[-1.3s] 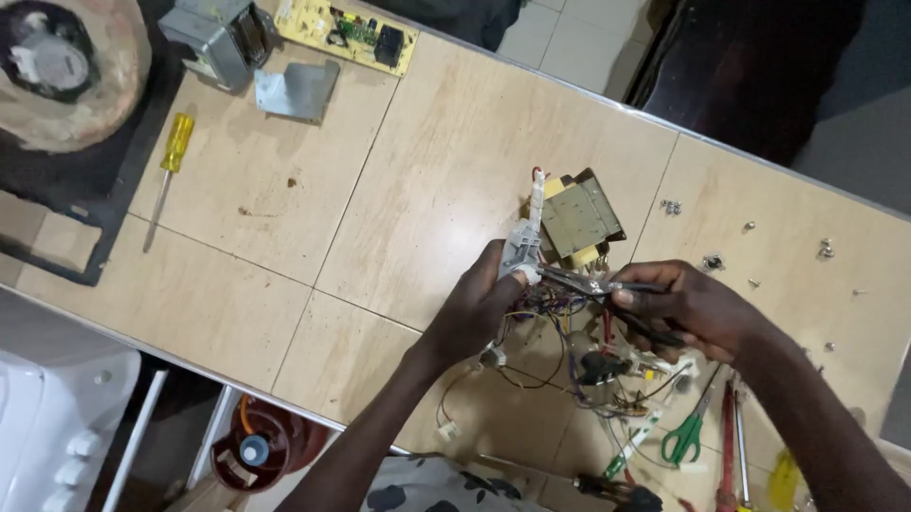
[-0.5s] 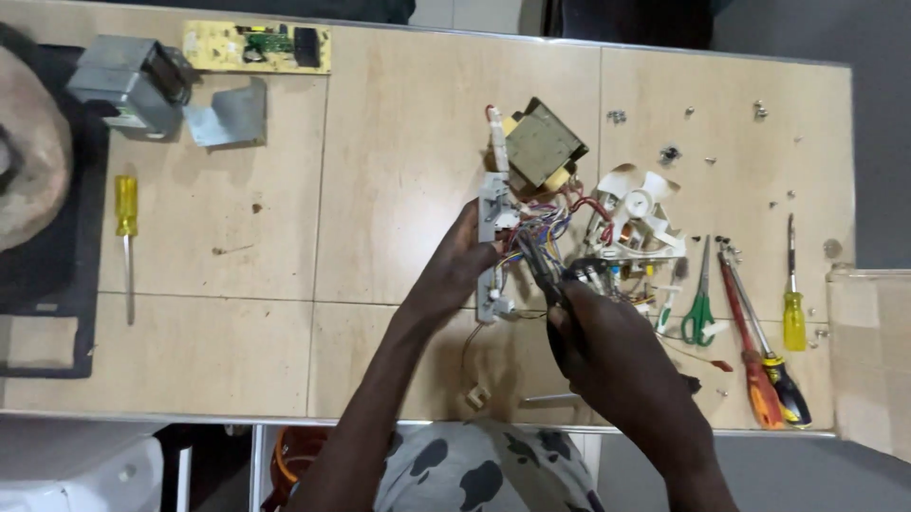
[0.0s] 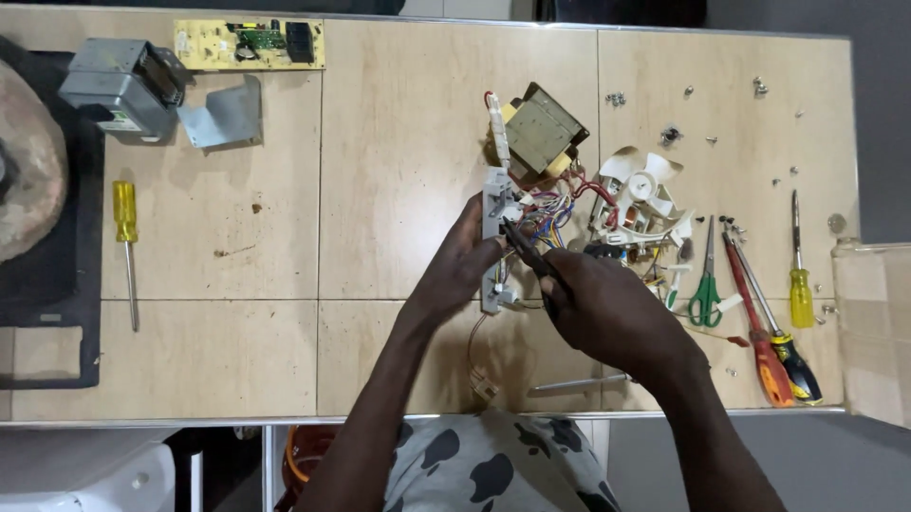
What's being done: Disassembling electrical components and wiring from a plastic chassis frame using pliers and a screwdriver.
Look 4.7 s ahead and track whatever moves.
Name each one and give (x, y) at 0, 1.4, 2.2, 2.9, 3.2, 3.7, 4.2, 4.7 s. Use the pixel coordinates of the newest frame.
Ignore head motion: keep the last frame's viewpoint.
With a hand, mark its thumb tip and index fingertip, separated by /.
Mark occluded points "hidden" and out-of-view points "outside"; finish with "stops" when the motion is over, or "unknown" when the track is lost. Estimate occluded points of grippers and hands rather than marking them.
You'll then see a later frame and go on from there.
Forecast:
black needle-nose pliers: (539, 266) (521, 273) (517, 296) (537, 272) (522, 274) (531, 257) (535, 251) (521, 285)
grey plastic switch frame: (495, 239) (485, 235) (482, 228) (482, 231) (483, 235) (490, 231) (495, 224) (469, 211)
left hand: (505, 243)/(516, 186) (479, 206)/(499, 188) (492, 191)/(515, 183) (478, 189)/(499, 189) (481, 186)/(496, 182) (503, 190)/(516, 180) (502, 195)/(514, 176) (466, 167)/(475, 176)
right hand: (549, 289)/(545, 297) (505, 289)/(517, 285) (514, 317)/(507, 301) (536, 289)/(530, 317) (522, 296)/(513, 322) (533, 272)/(525, 304) (537, 268)/(525, 279) (511, 335)/(505, 322)

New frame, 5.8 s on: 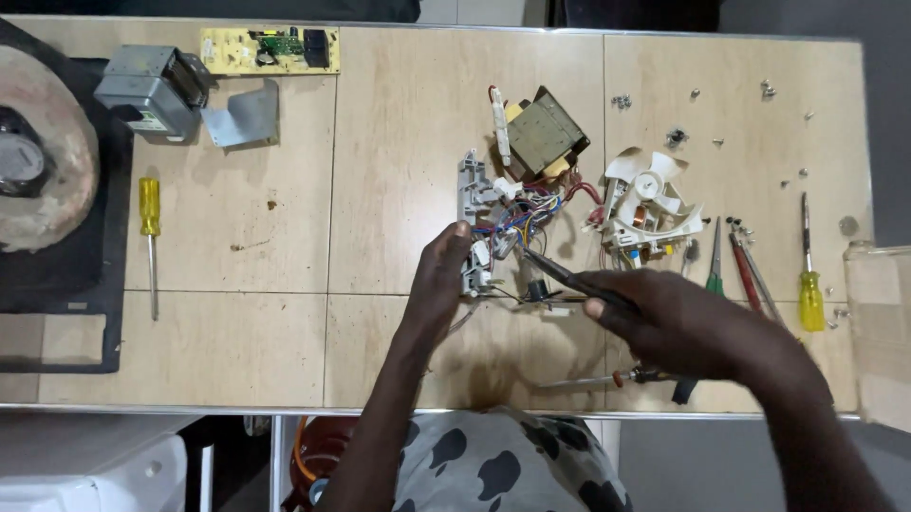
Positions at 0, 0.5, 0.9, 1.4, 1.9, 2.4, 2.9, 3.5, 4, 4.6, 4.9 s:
black needle-nose pliers: (575, 282) (539, 286) (540, 288) (545, 307) (542, 296) (534, 299) (532, 304) (525, 307) (526, 307) (521, 313) (519, 312)
left hand: (464, 224)/(494, 229) (462, 217)/(486, 246) (465, 215)/(494, 236) (468, 224)/(496, 224) (464, 226)/(475, 249) (463, 228)/(468, 255) (462, 227)/(470, 252) (461, 228)/(460, 258) stops
right hand: (591, 309)/(571, 298) (559, 301)/(568, 322) (547, 296)/(564, 333) (560, 313)/(547, 344) (556, 294)/(546, 328) (557, 300)/(524, 328) (551, 315)/(513, 332) (547, 318)/(510, 335) (549, 321)/(517, 334) (542, 326)/(514, 341) (532, 325)/(508, 347)

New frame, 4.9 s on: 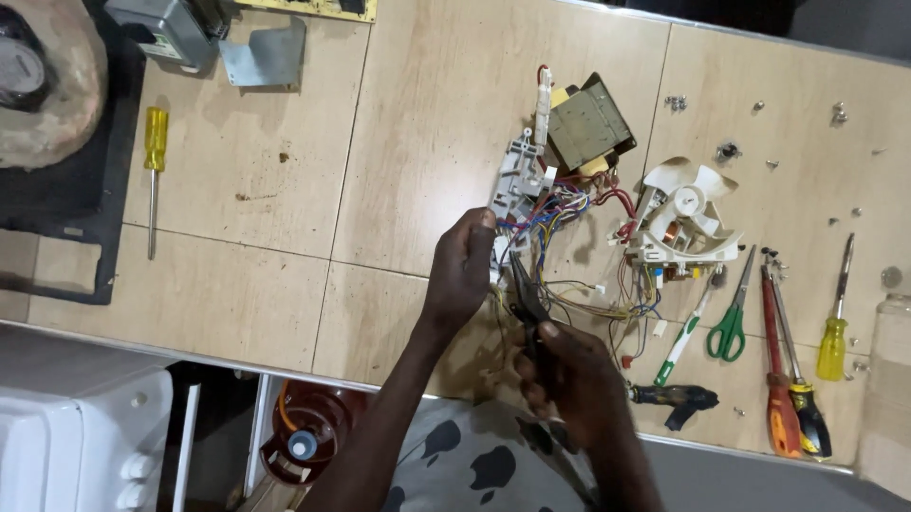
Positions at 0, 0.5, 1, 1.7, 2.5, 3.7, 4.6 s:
black needle-nose pliers: (531, 310) (533, 314) (540, 327) (544, 314) (548, 314) (540, 305) (582, 312)
left hand: (487, 217)/(482, 250) (493, 215)/(510, 237) (491, 215)/(495, 244) (491, 217)/(520, 225) (491, 211)/(507, 238) (496, 208)/(519, 193) (500, 205)/(504, 197)
right hand: (544, 327)/(513, 344) (550, 332)/(512, 337) (552, 352)/(517, 342) (557, 328)/(529, 343) (564, 343)/(546, 343) (540, 321)/(531, 340) (590, 339)/(559, 332)

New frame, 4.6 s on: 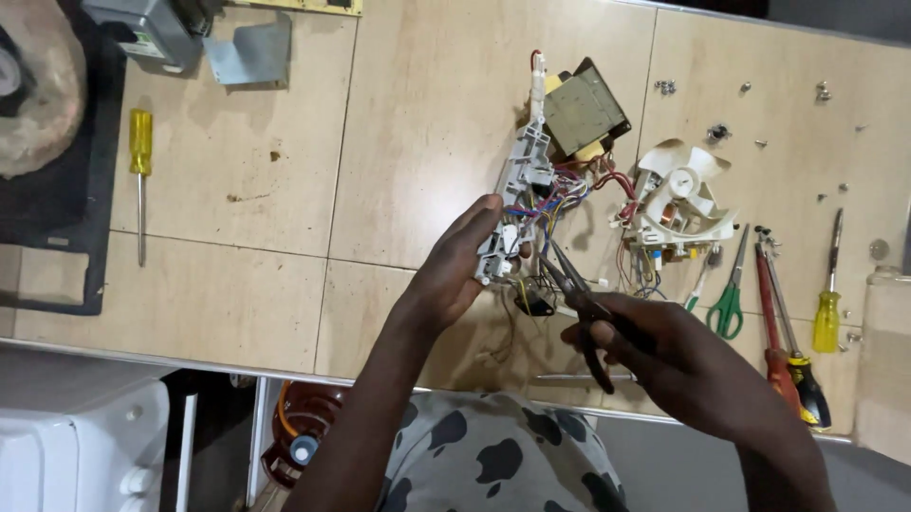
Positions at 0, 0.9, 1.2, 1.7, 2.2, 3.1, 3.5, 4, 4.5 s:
black needle-nose pliers: (585, 304) (550, 260) (572, 266) (540, 253) (551, 272) (533, 265) (544, 264) (603, 273) (588, 320)
grey plastic switch frame: (514, 203) (501, 213) (504, 210) (504, 213) (504, 216) (495, 216) (492, 215) (390, 165) (374, 141)
left hand: (498, 202)/(499, 194) (493, 198)/(515, 208) (494, 197)/(504, 191) (502, 201)/(498, 223) (499, 204)/(499, 223) (495, 196)/(508, 213) (490, 199)/(504, 216) (384, 156)/(398, 175) (374, 172)/(401, 156)
right hand: (595, 331)/(562, 325) (641, 301)/(542, 241) (655, 298)/(566, 249) (626, 286)/(543, 228) (553, 305)/(556, 274) (569, 323)/(557, 255) (540, 291)/(571, 283) (611, 326)/(632, 331) (584, 347)/(618, 359)

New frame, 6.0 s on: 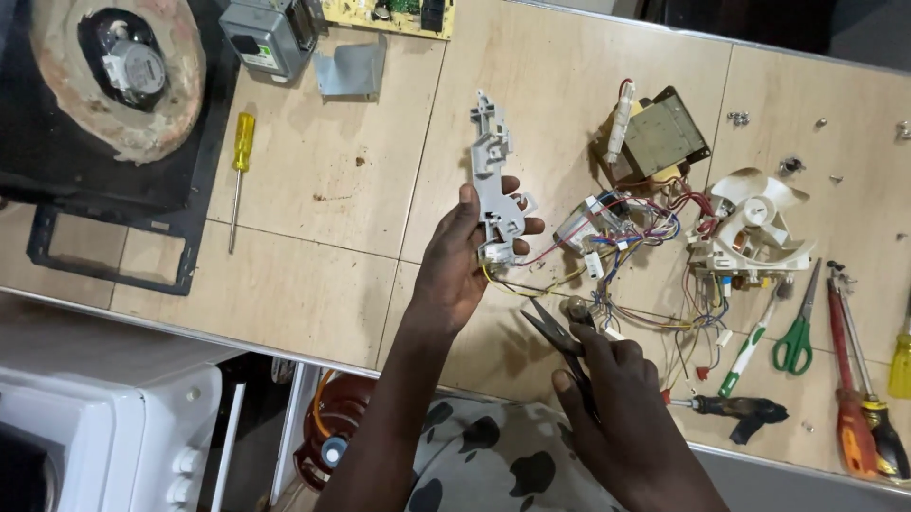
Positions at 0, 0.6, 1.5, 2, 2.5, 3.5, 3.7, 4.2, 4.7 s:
black needle-nose pliers: (567, 346) (626, 325) (651, 282) (590, 241) (641, 202) (628, 216) (637, 231) (626, 269) (613, 289)
grey plastic switch frame: (492, 182) (481, 165) (493, 223) (526, 258) (540, 262) (536, 279) (515, 273) (498, 238) (456, 234)
left hand: (469, 189)/(517, 186) (478, 191)/(492, 174) (483, 178)/(500, 190) (494, 202)/(552, 235) (498, 228)/(504, 227) (566, 279)/(546, 260) (568, 298)/(563, 263) (527, 301)/(483, 263) (507, 266)/(505, 251)
right hand: (560, 377)/(569, 328) (623, 365)/(641, 291) (591, 304)/(600, 328) (550, 257)/(564, 296) (609, 219)/(598, 254) (584, 243)/(582, 264) (589, 255)/(554, 240) (569, 281)/(561, 263) (580, 305)/(566, 311)

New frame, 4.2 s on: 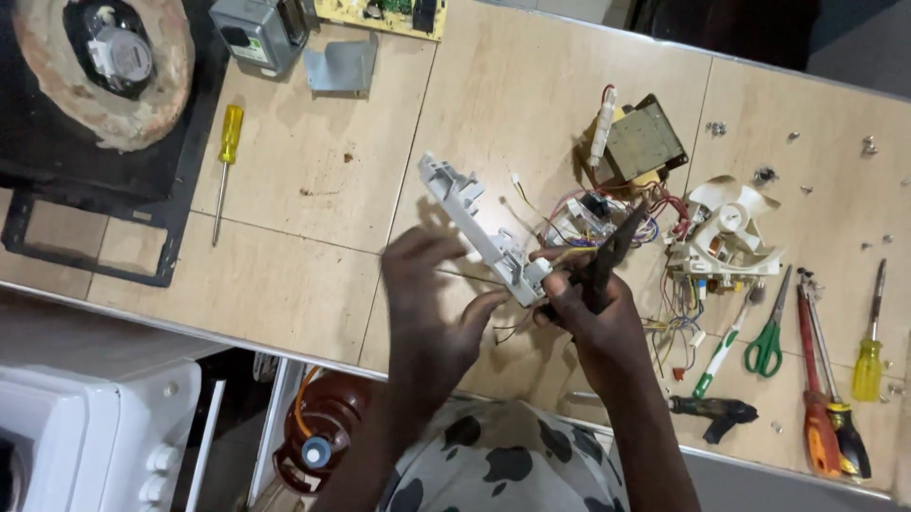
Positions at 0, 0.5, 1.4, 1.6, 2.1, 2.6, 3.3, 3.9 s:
black needle-nose pliers: (605, 263) (592, 283) (518, 326) (522, 318) (520, 335) (521, 297) (522, 303) (514, 300)
grey plastic switch frame: (481, 232) (440, 226) (423, 263) (424, 260) (417, 235) (413, 238) (413, 254) (400, 250)
left hand: (508, 292)/(465, 254) (490, 259)/(488, 245) (482, 250)/(453, 237) (484, 249)/(457, 237) (476, 231)/(475, 217) (477, 229)/(463, 214) (474, 238)/(450, 228) (463, 229)/(440, 223)
right hand: (549, 274)/(543, 258) (561, 298)/(547, 306) (504, 345)/(466, 374) (508, 339)/(483, 372) (501, 356)/(492, 356) (500, 318)/(524, 356) (504, 324)/(518, 362) (491, 321)/(521, 349)

